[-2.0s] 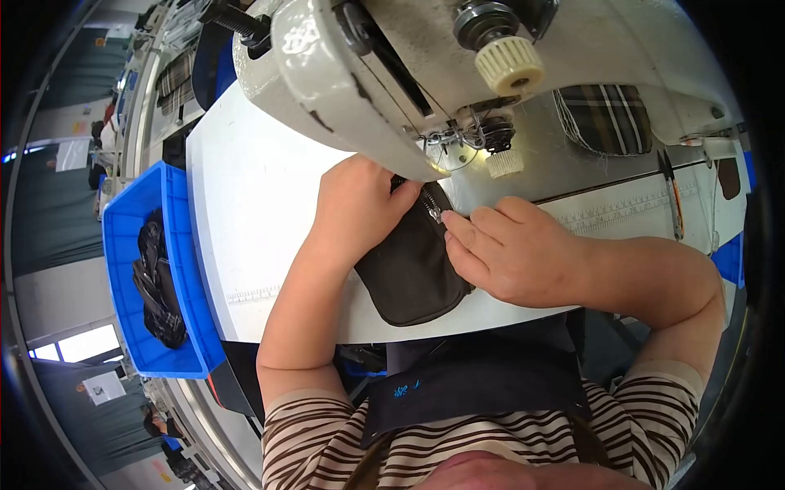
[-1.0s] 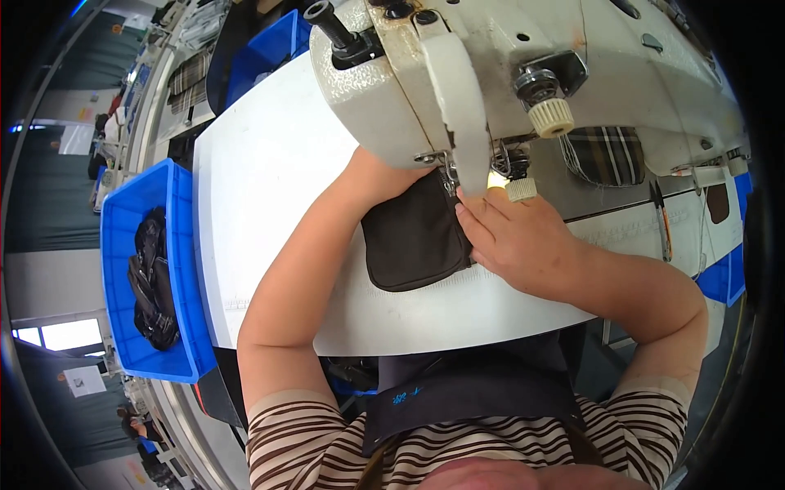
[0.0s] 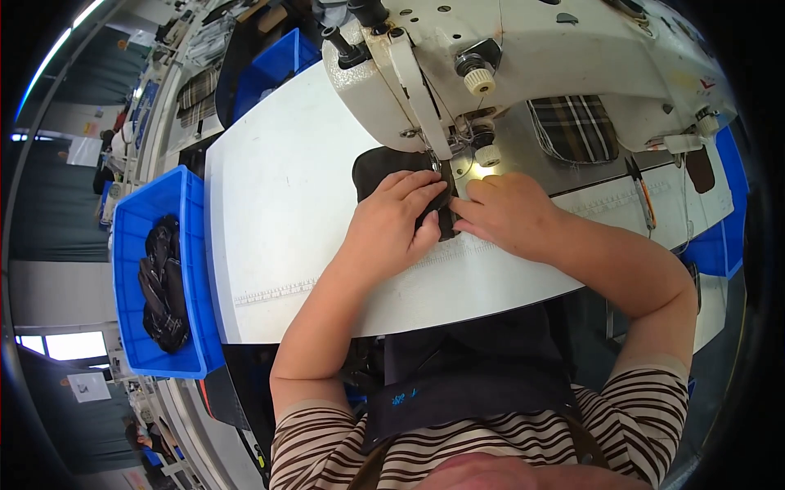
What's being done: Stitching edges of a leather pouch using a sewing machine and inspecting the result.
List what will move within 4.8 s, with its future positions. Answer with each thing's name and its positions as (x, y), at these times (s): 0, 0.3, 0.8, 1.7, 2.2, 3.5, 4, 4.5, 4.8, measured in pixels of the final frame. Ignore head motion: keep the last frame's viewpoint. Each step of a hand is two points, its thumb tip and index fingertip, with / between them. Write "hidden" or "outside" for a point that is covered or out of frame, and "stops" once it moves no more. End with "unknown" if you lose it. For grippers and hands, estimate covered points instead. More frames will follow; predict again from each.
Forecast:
dark leather zip pouch: (402, 194) (402, 193) (402, 192) (400, 170) (404, 168) (395, 164) (398, 170) (402, 179) (402, 184)
left hand: (436, 216)/(439, 185) (437, 213)/(443, 188) (440, 228)/(448, 184) (422, 210)/(421, 185) (435, 195)/(430, 176) (429, 181)/(434, 163) (438, 194)/(445, 172) (437, 208)/(442, 195) (434, 213)/(443, 198)
right hand: (462, 230)/(463, 210) (462, 231)/(464, 213) (467, 228)/(468, 210) (462, 218)/(454, 202) (460, 185)/(465, 181) (449, 182)/(454, 178) (461, 188)/(468, 187) (485, 219)/(475, 208) (484, 227)/(474, 216)

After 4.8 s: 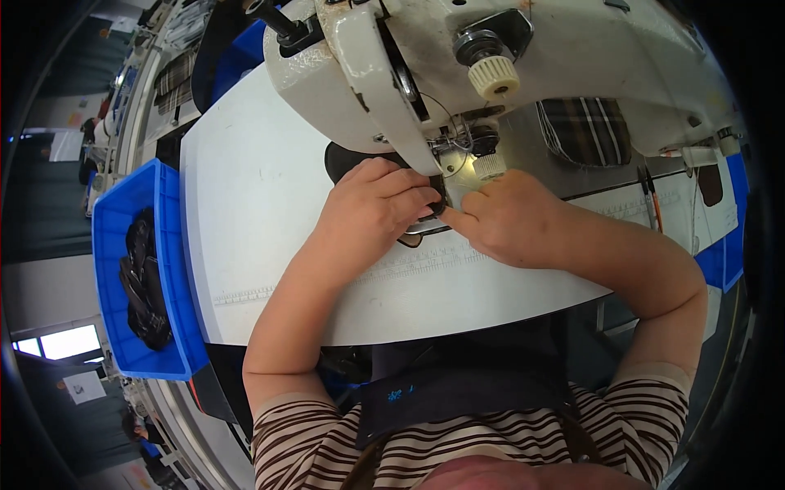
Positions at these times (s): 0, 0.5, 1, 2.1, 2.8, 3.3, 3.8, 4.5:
dark leather zip pouch: (385, 179) (386, 177) (385, 172) (379, 146) (375, 149) (366, 152) (373, 178) (376, 186)
left hand: (421, 212)/(432, 196) (421, 211)/(439, 194) (428, 216)/(441, 197) (415, 172)/(421, 159) (416, 171)/(423, 162) (416, 164)/(421, 152) (411, 203)/(413, 161) (408, 184)/(419, 165)
right hand: (477, 228)/(466, 216) (476, 228)/(466, 217) (479, 225)/(465, 213) (469, 198)/(445, 184) (466, 199)/(439, 182) (468, 189)/(444, 173) (470, 192)/(444, 176) (467, 205)/(448, 193)

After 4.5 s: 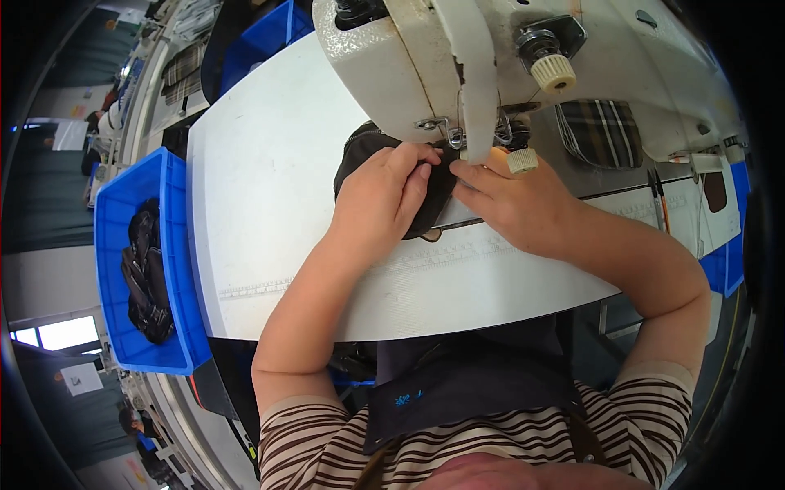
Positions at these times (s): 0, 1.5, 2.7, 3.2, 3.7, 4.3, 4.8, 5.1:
dark leather zip pouch: (395, 180) (393, 174) (400, 186) (397, 187) (400, 188) (396, 170) (391, 166) (398, 159)
left hand: (428, 178)/(438, 161) (436, 198)/(446, 176) (429, 230)/(452, 173) (421, 218)/(447, 182) (436, 208)/(455, 182) (427, 192)/(453, 159) (442, 175)/(429, 153) (451, 178)/(440, 148)
right hand: (484, 202)/(465, 189) (484, 205)/(467, 191) (492, 205)/(477, 197) (488, 219)/(467, 206) (495, 217)/(479, 208) (490, 200)/(464, 183) (465, 167)/(464, 161) (466, 169)/(466, 164)

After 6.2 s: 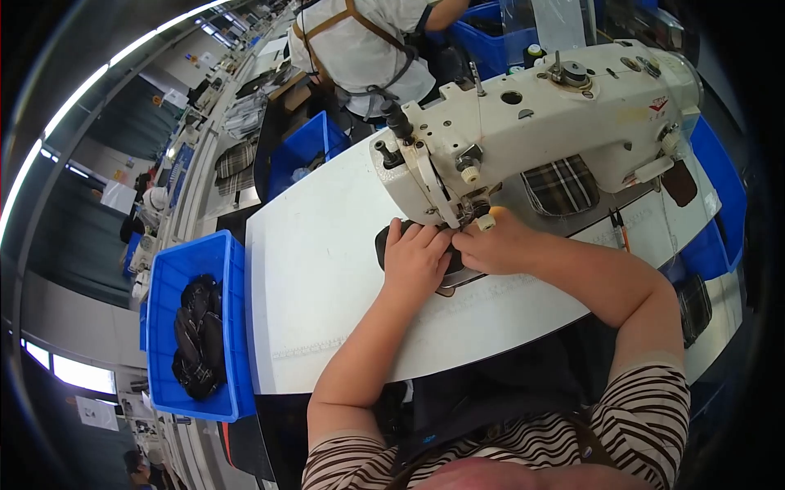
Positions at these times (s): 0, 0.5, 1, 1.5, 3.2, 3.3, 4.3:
right hand: (465, 250)/(467, 243) (461, 244)/(462, 239) (459, 244)/(466, 243) (472, 254)/(477, 251) (486, 272)/(466, 258) (486, 271)/(466, 257) (486, 259)/(463, 247)

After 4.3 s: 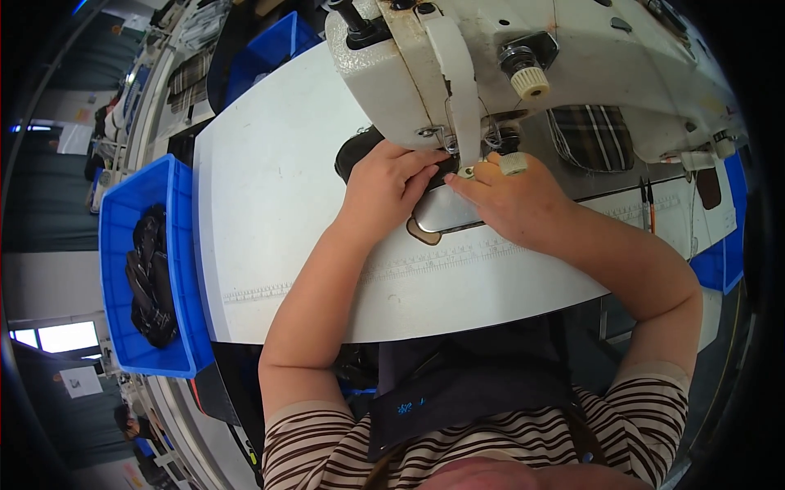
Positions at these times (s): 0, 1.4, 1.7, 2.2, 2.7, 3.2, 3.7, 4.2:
dark leather zip pouch: (392, 159) (386, 161) (384, 159) (394, 180) (393, 187) (396, 181) (396, 180) (397, 188)
left hand: (434, 172)/(441, 157) (437, 164)/(431, 156) (438, 170)/(432, 154) (438, 202)/(429, 180) (429, 185)/(431, 174) (429, 191)/(444, 178) (430, 194)/(445, 171) (436, 197)/(446, 170)

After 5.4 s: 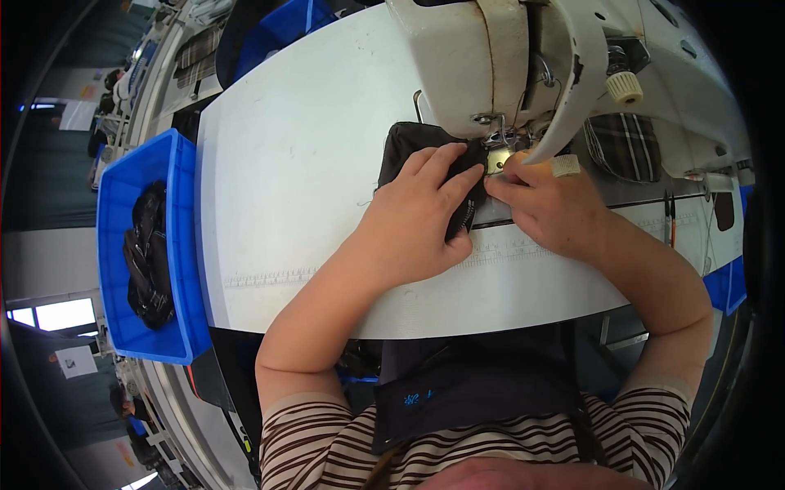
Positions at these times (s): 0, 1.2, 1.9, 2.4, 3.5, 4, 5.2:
dark leather zip pouch: (429, 179) (438, 181) (439, 178) (434, 159) (437, 155) (437, 162) (426, 140)
left hand: (458, 229)/(477, 166) (464, 214)/(480, 167) (456, 207)/(483, 180) (459, 183)/(481, 159) (457, 185)/(474, 168) (464, 201)/(481, 184) (469, 182)/(479, 163)
right hand: (520, 205)/(494, 188) (522, 198)/(510, 187) (516, 228)/(505, 221) (514, 223)/(498, 205) (507, 229)/(495, 212) (507, 237)/(502, 226) (507, 216)/(500, 200)

